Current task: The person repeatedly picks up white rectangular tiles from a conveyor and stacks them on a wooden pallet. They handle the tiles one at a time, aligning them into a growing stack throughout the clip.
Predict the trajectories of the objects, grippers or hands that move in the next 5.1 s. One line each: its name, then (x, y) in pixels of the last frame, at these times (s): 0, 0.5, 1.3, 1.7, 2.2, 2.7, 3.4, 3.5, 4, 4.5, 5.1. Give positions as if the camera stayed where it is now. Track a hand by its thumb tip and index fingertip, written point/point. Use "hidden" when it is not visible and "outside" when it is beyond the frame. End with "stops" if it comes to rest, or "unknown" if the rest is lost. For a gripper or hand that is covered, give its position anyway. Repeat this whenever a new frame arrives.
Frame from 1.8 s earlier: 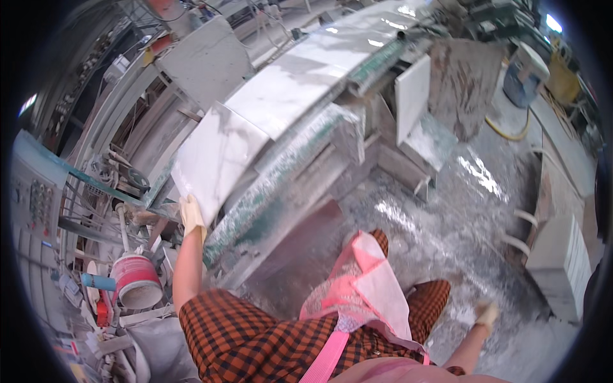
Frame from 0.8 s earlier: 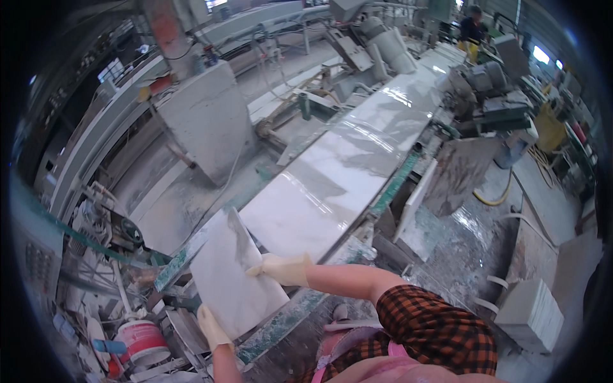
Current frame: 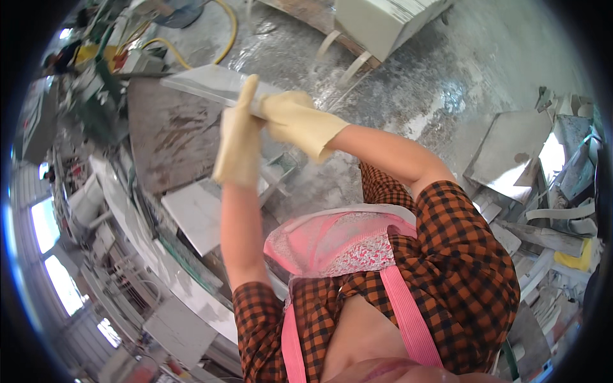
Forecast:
white marble tile: (213, 86) (336, 46) (332, 27) (358, 30) stops
white marble tile: (218, 316) (218, 316) (218, 316) (218, 316) (218, 316) (241, 341) (205, 340) (197, 337) (173, 327) (341, 93) (339, 66)
left hand: (246, 87)/(255, 87) (348, 55)/(348, 52) (352, 18)/(352, 25) (297, 62)/(294, 68) (265, 328)/(272, 330) (261, 339)/(270, 340) (199, 360)/(205, 351) (188, 356)/(195, 352) (165, 336)/(163, 337) (296, 99)/(321, 84) (309, 42)/(315, 40)
right hand: (262, 118)/(265, 110) (355, 56)/(353, 50) (357, 37)/(357, 35) (417, 61)/(421, 58) (380, 79)/(385, 78) (309, 112)/(310, 106) (286, 141)/(290, 129) (278, 151)/(280, 137) (254, 148)/(257, 160) (375, 85)/(365, 87) (375, 82)/(367, 83)

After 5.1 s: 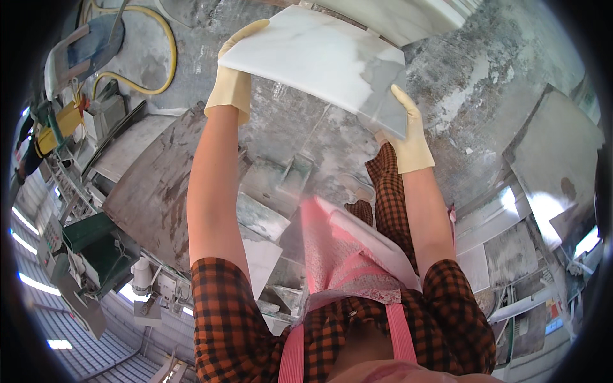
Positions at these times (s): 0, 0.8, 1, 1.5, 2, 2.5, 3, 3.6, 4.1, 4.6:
white marble tile: (321, 67) (352, 10) stops
white marble tile: (249, 322) (249, 322) (249, 322) (249, 322) (274, 323) (264, 330) (245, 346) (269, 267) (301, 105) (297, 76)
left hand: (250, 31)/(259, 22) (238, 16)/(234, 11) (206, 163)/(204, 157) (298, 306)/(298, 307) (286, 311)/(291, 307) (268, 333)/(269, 326) (234, 354)/(237, 350) (230, 274)/(246, 270) (234, 72)/(244, 61) (242, 48)/(244, 37)
right hand: (396, 88)/(382, 79) (420, 43)/(392, 35) (445, 36)/(404, 28) (273, 185)/(269, 178) (238, 271)/(238, 254) (227, 271)/(228, 254) (221, 267)/(222, 261) (338, 142)/(312, 157) (376, 120)/(373, 111) (375, 96)/(370, 89)

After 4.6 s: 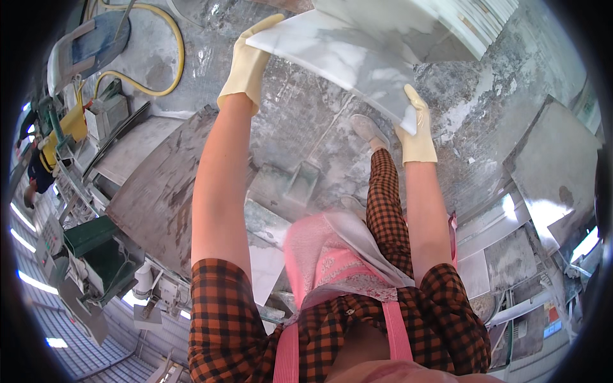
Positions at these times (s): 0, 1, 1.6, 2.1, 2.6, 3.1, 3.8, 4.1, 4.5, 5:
white marble tile: (335, 59) (370, 10) stops
left hand: (278, 27)/(278, 19) (255, 314)/(255, 310) (242, 309)/(241, 307) (206, 290)/(200, 275) (318, 344)/(310, 313) unknown
right hand: (404, 88)/(397, 82) (292, 187)/(289, 174) (377, 204)/(377, 170) (492, 250)/(485, 238) (580, 298)/(582, 288) unknown

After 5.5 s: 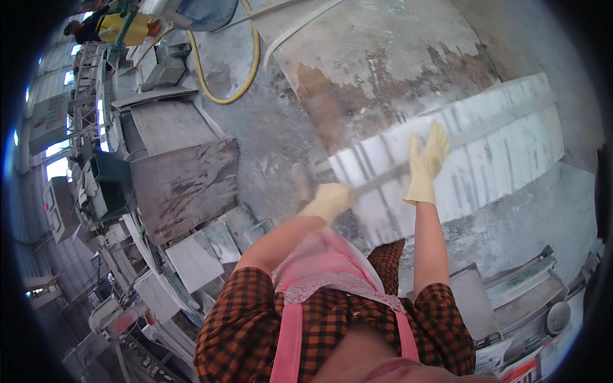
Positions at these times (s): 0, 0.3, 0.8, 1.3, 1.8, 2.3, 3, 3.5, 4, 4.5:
long grey spacer strip: (455, 140) (435, 144) (446, 148) stops
long grey spacer strip: (302, 24) (302, 24) (302, 24) (305, 26) (313, 41) (247, 142) (441, 244) (473, 182) (457, 179) (440, 176)
left hand: (351, 199)/(346, 200) (308, 156)/(311, 154) (245, 87)/(244, 86) (279, 62)/(273, 64) (259, 100)/(256, 97) (199, 205)/(199, 200) (305, 223)/(308, 214) (340, 231)/(334, 228) (330, 225)/(321, 223) (399, 178)/(400, 146)
right hand: (416, 135)/(437, 122) (418, 138)/(439, 128) (424, 151)/(442, 136) (433, 173)/(449, 152) (361, 77)/(355, 80) (317, 68)/(304, 48) unknown

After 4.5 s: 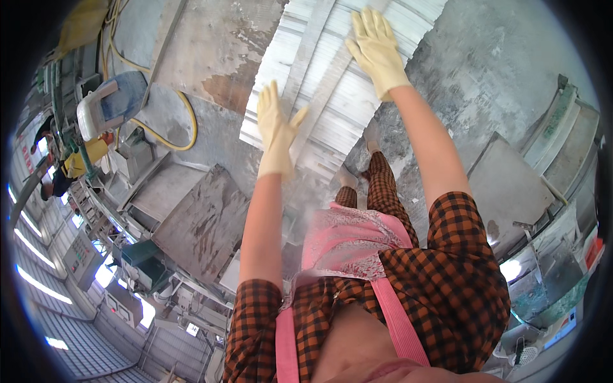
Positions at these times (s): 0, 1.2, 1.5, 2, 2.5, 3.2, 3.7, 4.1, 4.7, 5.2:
long grey spacer strip: (305, 53) (305, 53) (314, 33) (314, 44) (301, 46) (303, 57) (303, 57) (296, 31) (270, 17) (374, 39)
long grey spacer strip: (333, 75) (335, 80) (361, 59) (360, 68) (360, 68) (351, 82) (358, 73) (345, 63) (301, 70) (301, 70)
left hand: (301, 108)/(274, 84) (274, 181)/(265, 175) (298, 179)/(274, 167) (280, 165)/(258, 146) (265, 159)/(249, 146) (301, 173)/(293, 160) (278, 123)/(260, 105) (272, 107)/(262, 100) (248, 154)/(226, 134) (296, 177)/(296, 176)
right hand: (350, 36)/(355, 12) (349, 35)/(348, 11) (363, 45)/(364, 22) (370, 45)/(369, 27) (371, 47)/(370, 28) (373, 40)/(369, 23) (372, 42)/(370, 22) (350, 40)/(352, 19) outside outside

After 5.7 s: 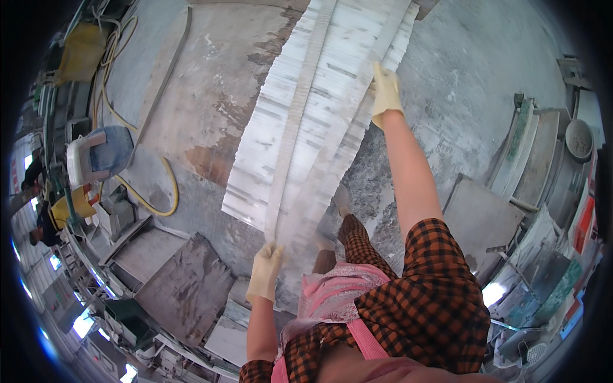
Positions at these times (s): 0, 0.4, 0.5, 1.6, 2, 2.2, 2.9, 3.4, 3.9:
long grey spacer strip: (345, 120) (332, 149) (320, 161) stops
left hand: (280, 248)/(281, 246) (279, 232)/(273, 231) (274, 218)/(265, 211) (251, 219)/(233, 206) (302, 325)/(301, 325) (300, 326)/(299, 325) outside/(295, 382) outside outside
right hand: (378, 63)/(378, 69) (325, 117)/(334, 88) (324, 116)/(332, 87) (332, 113)/(339, 86) (301, 171)/(300, 150) (269, 251)/(268, 239) (294, 266)/(294, 254) (317, 297)/(323, 288) (336, 313)/(342, 306)

